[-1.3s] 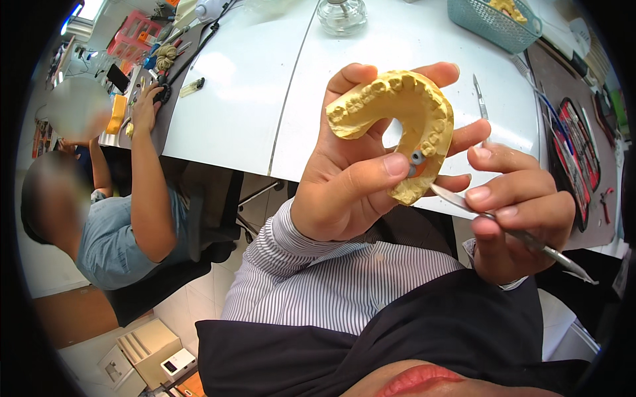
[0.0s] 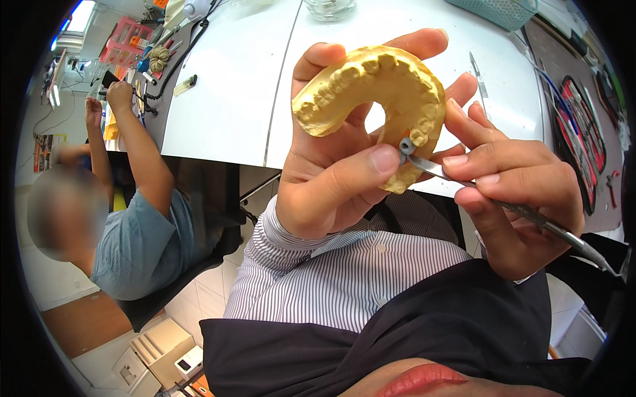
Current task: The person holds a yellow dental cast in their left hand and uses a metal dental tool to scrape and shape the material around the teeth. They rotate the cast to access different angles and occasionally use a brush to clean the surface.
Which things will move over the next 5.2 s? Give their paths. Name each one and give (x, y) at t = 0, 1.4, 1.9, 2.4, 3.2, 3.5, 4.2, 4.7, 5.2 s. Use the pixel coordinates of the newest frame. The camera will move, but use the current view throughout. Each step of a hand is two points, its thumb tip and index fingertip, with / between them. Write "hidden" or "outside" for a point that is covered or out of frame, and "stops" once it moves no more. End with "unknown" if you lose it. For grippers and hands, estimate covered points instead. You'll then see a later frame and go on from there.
yellow dental cast: (394, 94) (398, 91) (401, 102) (407, 107) (392, 92) (389, 92) (395, 104) (383, 100) (418, 115)
metal dental carving tool: (517, 206) (525, 200) (526, 209) (529, 222) (511, 188) (510, 195) (507, 221) (506, 208) (526, 230)
left hand: (399, 150)/(335, 14) (398, 149)/(327, 15) (405, 162)/(331, 25) (405, 170)/(367, 27) (376, 139)/(384, 47) (368, 136)/(381, 43) (375, 165)/(370, 42) (366, 159)/(357, 37) (390, 170)/(397, 54)
right hand: (465, 198)/(490, 181) (470, 180)/(498, 171) (472, 183)/(498, 179) (476, 191)/(501, 191) (465, 179)/(486, 167) (459, 178)/(479, 166) (456, 200)/(478, 197) (451, 191)/(477, 185) (479, 212)/(505, 211)

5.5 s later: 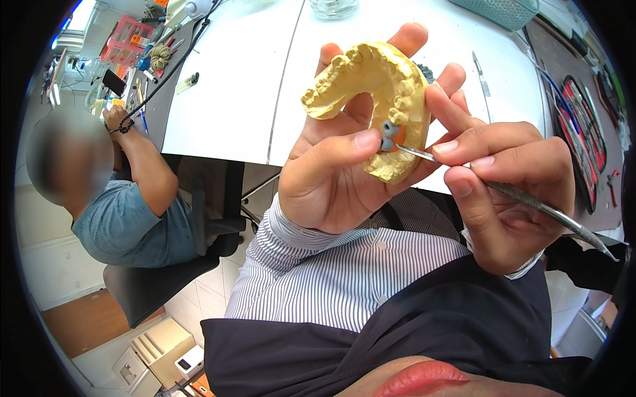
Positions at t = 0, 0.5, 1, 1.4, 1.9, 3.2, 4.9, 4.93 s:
yellow dental cast: (384, 87) (377, 88) (379, 93) (375, 93) (377, 92) (387, 76) (371, 117) (370, 117)
metal dental carving tool: (512, 192) (511, 197) (510, 199) (504, 206) (511, 199) (550, 111) (442, 122) (441, 124)
left hand: (370, 131)/(374, 44) (351, 148)/(352, 35) (365, 154)/(345, 28) (364, 156)/(347, 33) (366, 149)/(358, 33) (373, 128)/(373, 33) (378, 140)/(356, 84) (377, 141)/(356, 84)
right hand: (457, 180)/(483, 168) (451, 174)/(472, 167) (453, 184)/(477, 173) (451, 185)/(473, 179) (456, 177)/(478, 172) (551, 105)/(538, 94) (410, 137)/(411, 119) (409, 137)/(410, 119)

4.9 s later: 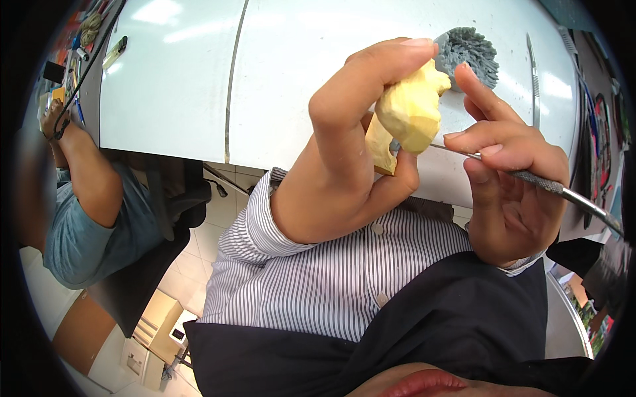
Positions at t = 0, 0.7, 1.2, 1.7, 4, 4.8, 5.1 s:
yellow dental cast: (408, 109) (399, 120) (399, 119) (402, 118) (387, 106) (383, 104) (390, 104)
metal dental carving tool: (532, 178) (516, 184) (511, 185) (506, 176) (500, 175) (505, 162) (507, 169)
left hand: (399, 133)/(413, 59) (425, 133)/(397, 59) (432, 131)/(385, 64) (439, 140)/(316, 66) (417, 136)/(309, 52) (409, 129)/(333, 49) (407, 129)/(313, 54)
right hand: (470, 163)/(490, 150) (438, 157)/(453, 152) (430, 159)/(446, 151) (440, 157)/(451, 140) (431, 152)/(440, 142) (421, 143)/(428, 135) (437, 149)/(450, 141)

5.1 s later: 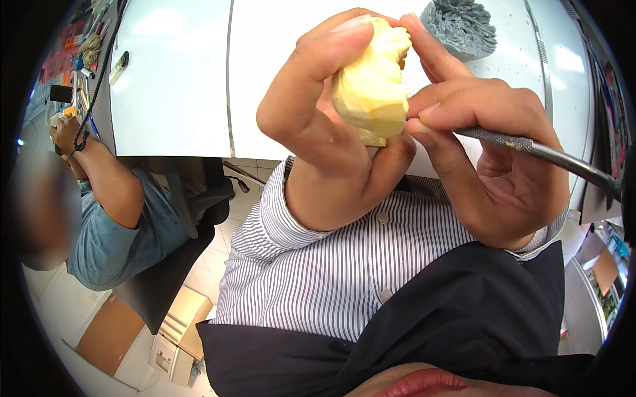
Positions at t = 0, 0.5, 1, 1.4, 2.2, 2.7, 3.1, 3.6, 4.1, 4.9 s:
yellow dental cast: (373, 82) (368, 86) (336, 85) (361, 89) (336, 182) (335, 190) (333, 196) (336, 198) (342, 197) (308, 204)
metal dental carving tool: (509, 141) (506, 143) (542, 81) (517, 141) (489, 222) (488, 237) (491, 241) (490, 239) (491, 232) (502, 236)
left hand: (401, 107)/(279, 46) (412, 98)/(275, 37) (384, 119)/(328, 21) (397, 105)/(309, 34) (291, 246)/(286, 55) (269, 278)/(275, 82) (285, 302)/(263, 91) (297, 313)/(268, 93) (316, 289)/(278, 82) (238, 301)/(255, 85)
right hand: (432, 124)/(439, 113) (432, 123)/(442, 111) (515, 83)/(509, 57) (448, 126)/(465, 108) (420, 183)/(440, 175) (409, 191)/(431, 189) (406, 196)/(432, 190) (401, 192)/(429, 185) (405, 188)/(424, 181) (409, 193)/(434, 187)

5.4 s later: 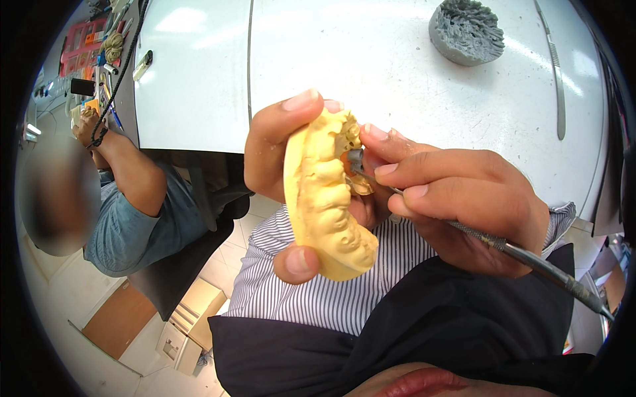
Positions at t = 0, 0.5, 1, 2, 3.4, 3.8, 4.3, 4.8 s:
yellow dental cast: (326, 195) (343, 192) (358, 198) (373, 193) (375, 191) (324, 181) (314, 165) (320, 182)
metal dental carving tool: (487, 238) (487, 240) (502, 240) (505, 249) (509, 226) (533, 130) (550, 118) (546, 124)
left hand: (270, 294)/(277, 92) (325, 269)/(293, 107) (368, 261)/(335, 140) (393, 226)/(351, 167) (410, 181)/(320, 191) (385, 139)/(272, 185) (396, 133)/(258, 197) (382, 178)/(240, 170)
right hand: (398, 202)/(418, 189) (404, 189)/(421, 185) (410, 189)/(424, 183) (400, 190)/(423, 182) (405, 190)/(426, 174) (493, 135)/(501, 115) (531, 114)/(540, 106) (518, 133)/(536, 109)

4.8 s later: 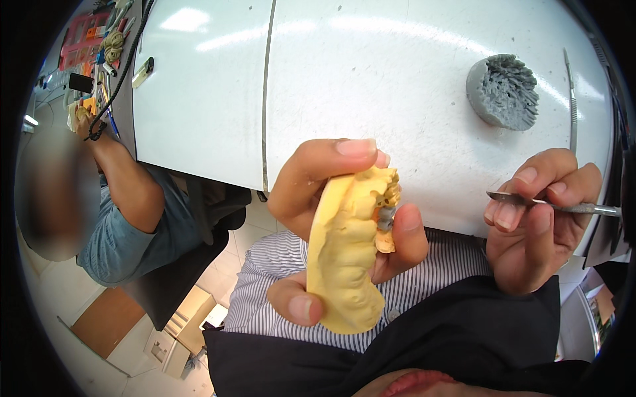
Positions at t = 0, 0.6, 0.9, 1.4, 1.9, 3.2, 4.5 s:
yellow dental cast: (348, 248) (376, 257) (389, 254) hidden hidden hidden hidden
metal dental carving tool: (561, 207) (513, 280) (514, 287) (512, 292) (510, 287) (517, 281) (509, 282)
left hand: (401, 235)/(272, 247) (404, 244)/(299, 234) (410, 241)/(311, 230) unknown
right hand: (536, 214)/(555, 190) (434, 254)/(457, 249) (435, 252)/(457, 246) (437, 249)/(456, 247) (438, 251)/(456, 247) (434, 251)/(447, 241) (428, 251)/(441, 239)

